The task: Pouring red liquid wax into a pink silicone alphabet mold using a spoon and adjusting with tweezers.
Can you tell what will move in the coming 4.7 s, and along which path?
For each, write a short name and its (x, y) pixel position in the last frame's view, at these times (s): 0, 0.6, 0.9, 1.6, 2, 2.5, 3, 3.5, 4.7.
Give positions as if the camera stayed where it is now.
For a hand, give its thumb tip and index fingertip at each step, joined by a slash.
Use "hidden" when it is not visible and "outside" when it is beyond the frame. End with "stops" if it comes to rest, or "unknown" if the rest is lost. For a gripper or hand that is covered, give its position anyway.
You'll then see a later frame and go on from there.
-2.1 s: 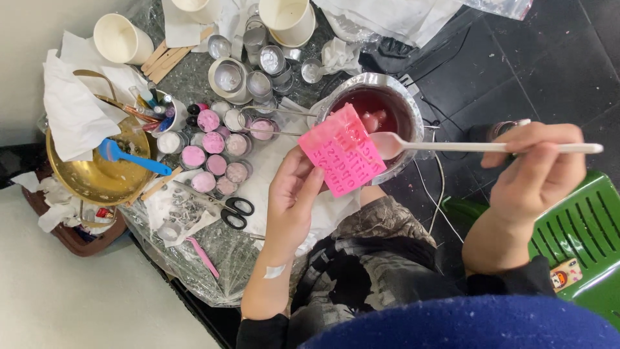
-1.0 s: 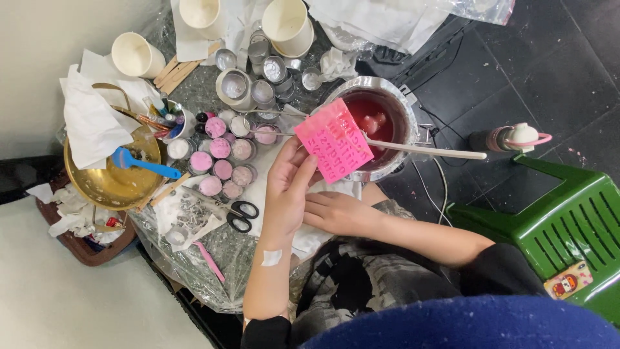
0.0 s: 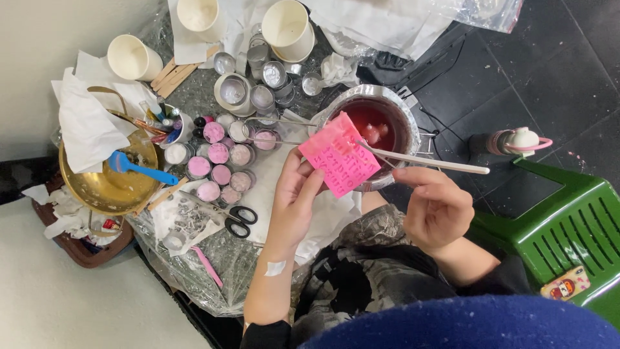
pink silicone alphabet mold: (339, 154) (341, 157) (341, 158) (341, 159) (342, 159) (339, 158) (330, 157) (315, 153) (327, 154)
thin metal tool with pink handle: (394, 169) (396, 167) (396, 166) (399, 165) (400, 164) (410, 164) (389, 235) (372, 236) hidden
left hand: (319, 170)/(320, 141) (323, 174)/(323, 144) (323, 174)/(323, 145) (321, 176)/(322, 148) (323, 176)/(324, 148) (320, 175)/(321, 148) (310, 170)/(310, 139) (292, 168)/(291, 137) (306, 166)/(307, 137)
right hand: (419, 184)/(430, 186) (419, 183)/(430, 181) (416, 181)/(427, 179) (432, 178)/(441, 176) (429, 176)/(439, 175) (440, 175)/(453, 175) (397, 256)/(423, 265) (376, 250)/(389, 259) (443, 177)/(447, 140)

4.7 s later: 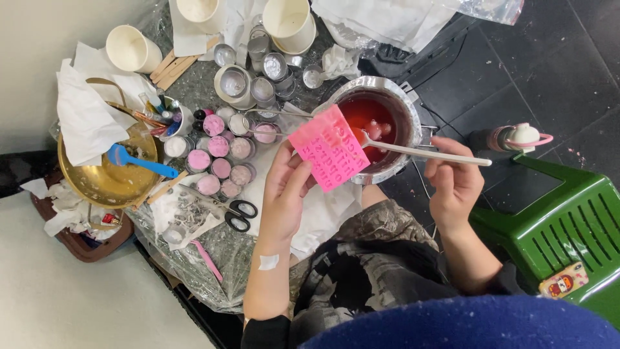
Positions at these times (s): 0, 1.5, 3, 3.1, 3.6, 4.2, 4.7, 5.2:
long white plastic spoon: (417, 152) (482, 161) (478, 156) (462, 148) (450, 146) (489, 152) (487, 157) (487, 160)
left hand: (308, 161)/(308, 131) (319, 166)/(321, 136) (315, 165)/(313, 131) stops
right hand: (445, 173)/(449, 135) (558, 184)/(523, 168) (553, 178)/(522, 159) (522, 162)/(495, 148) (493, 142)/(469, 147) (568, 157)/(531, 157) (566, 170)/(532, 160) (561, 178)/(526, 164)

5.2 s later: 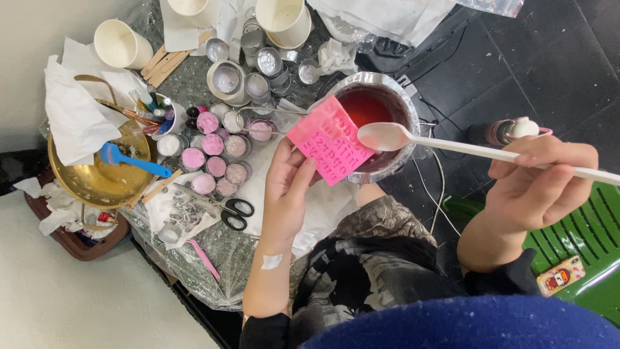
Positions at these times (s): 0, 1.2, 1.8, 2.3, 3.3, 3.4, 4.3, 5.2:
long white plastic spoon: (490, 153) (486, 170) (490, 151) (450, 127) (489, 147) (487, 146) (491, 145) (416, 134)
left hand: (313, 159)/(308, 125) (312, 159)/(306, 125) (312, 158)/(306, 125) (313, 158)/(307, 126) (314, 158)/(306, 122) (315, 159)/(307, 123) (315, 160)/(307, 125) (302, 153)/(296, 119)
right hand: (567, 170)/(530, 156) (563, 198)/(537, 178) (568, 192)/(545, 168) (496, 125)/(472, 130) (564, 167)/(530, 150) (562, 164)/(528, 147) (566, 165)/(536, 146) (452, 143)/(485, 116)

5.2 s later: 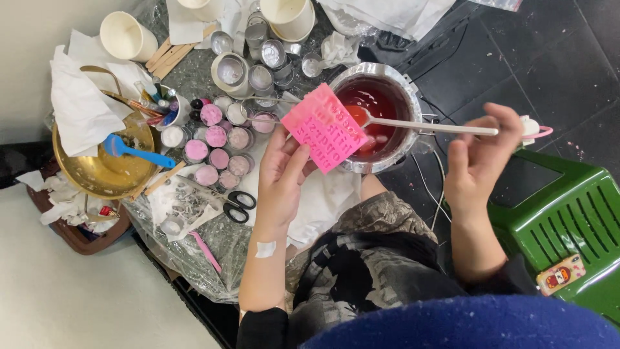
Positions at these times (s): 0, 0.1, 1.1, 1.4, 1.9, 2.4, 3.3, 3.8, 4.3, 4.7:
pink silicone alphabet mold: (325, 128) (322, 117) (330, 123) (328, 127) (328, 129) (330, 131) (332, 133) (334, 138) stops
thin metal tool with pink handle: hidden hidden (422, 168) (405, 149) (399, 152) (401, 152) (415, 148) (405, 151) stops
left hand: (305, 144)/(299, 111) (303, 136)/(296, 102) (312, 144)/(301, 109) (311, 147)/(303, 114) (309, 150)/(303, 116) (313, 150)/(307, 117) (312, 152)/(306, 119) (316, 158)/(309, 125) (318, 159)/(314, 129) (318, 160)/(314, 128)
right hand: (454, 136)/(488, 110) (457, 180)/(483, 180) (448, 189)/(462, 185) (433, 161)/(443, 156) (426, 161)/(434, 155) (428, 158)/(434, 154) (449, 155)/(454, 149) (432, 157)/(441, 152) stops

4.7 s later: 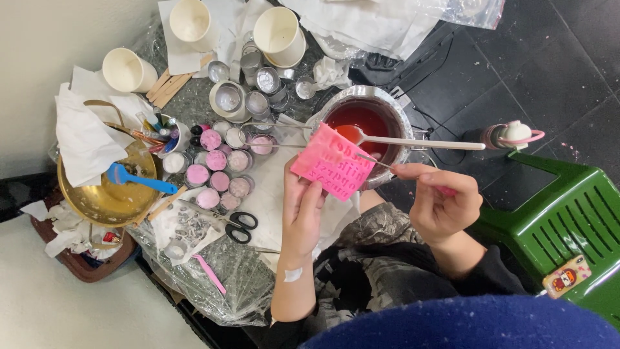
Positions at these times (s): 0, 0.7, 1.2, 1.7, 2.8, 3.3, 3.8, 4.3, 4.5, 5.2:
pink silicone alphabet mold: (332, 162) (333, 161) (332, 161) (329, 160) (322, 153) (322, 152) (319, 153) (326, 153) (326, 153) (332, 156)
long white plastic spoon: (409, 142) (409, 142) (409, 142) (409, 142) (409, 142) (409, 142) (409, 142) (414, 147) (434, 145) (474, 154)
thin metal tool with pink handle: (399, 171) (407, 172) (419, 173) (412, 181) (384, 214) (386, 211) (318, 195) (270, 185) stops
left hand: (317, 183)/(312, 153) (318, 183)/(311, 153) (316, 182)/(311, 153) (312, 179)/(304, 147) (313, 178)/(298, 145) (315, 177)/(296, 144) (309, 178)/(292, 143) (316, 177)/(302, 142) (316, 177)/(302, 142) (323, 180)/(310, 143)
right hand: (425, 175)/(434, 173) (439, 179)/(447, 175) (447, 187)/(457, 179) (440, 190)/(449, 184) (392, 232)/(398, 230) (406, 228)/(409, 227) (328, 237)/(322, 218) (444, 147)/(431, 141) (475, 139)/(455, 143) (549, 153)/(507, 155)

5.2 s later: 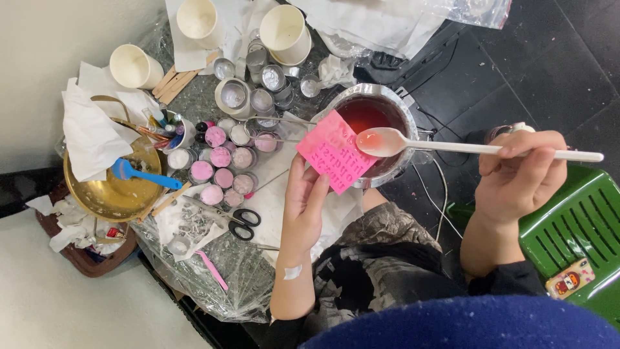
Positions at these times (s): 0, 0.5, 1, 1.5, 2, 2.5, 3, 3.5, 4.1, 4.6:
pink silicone alphabet mold: (336, 151) (336, 151) (334, 150) (332, 150) (330, 149) (327, 146) (327, 145) (328, 147) (325, 146) (344, 153)
long white plastic spoon: (479, 149) (490, 151) (485, 162) (482, 152) (440, 143) (476, 139) (479, 165) (461, 142) (421, 140) (421, 140)
thin metal tool with pink handle: (274, 178) (274, 178) (274, 178) (274, 178) (274, 178) (274, 178) (274, 178) (274, 178) (274, 178) (267, 193)
left hand: (327, 175)/(314, 139) (325, 176)/(312, 140) (325, 176)/(310, 140) (324, 175)/(310, 138) (320, 174)/(308, 139) (317, 171)/(304, 138) (321, 172)/(303, 136) (319, 173)/(302, 136) (317, 171)/(302, 138) (334, 185)/(315, 151)
right hand: (555, 151)/(512, 153) (565, 156)/(524, 155) (558, 182)/(523, 168) (549, 163)/(516, 155) (485, 145)/(463, 149) (538, 137)/(503, 143) (551, 182)/(517, 170) (527, 162)/(499, 149) (385, 223)/(388, 222) (288, 208)/(266, 189)

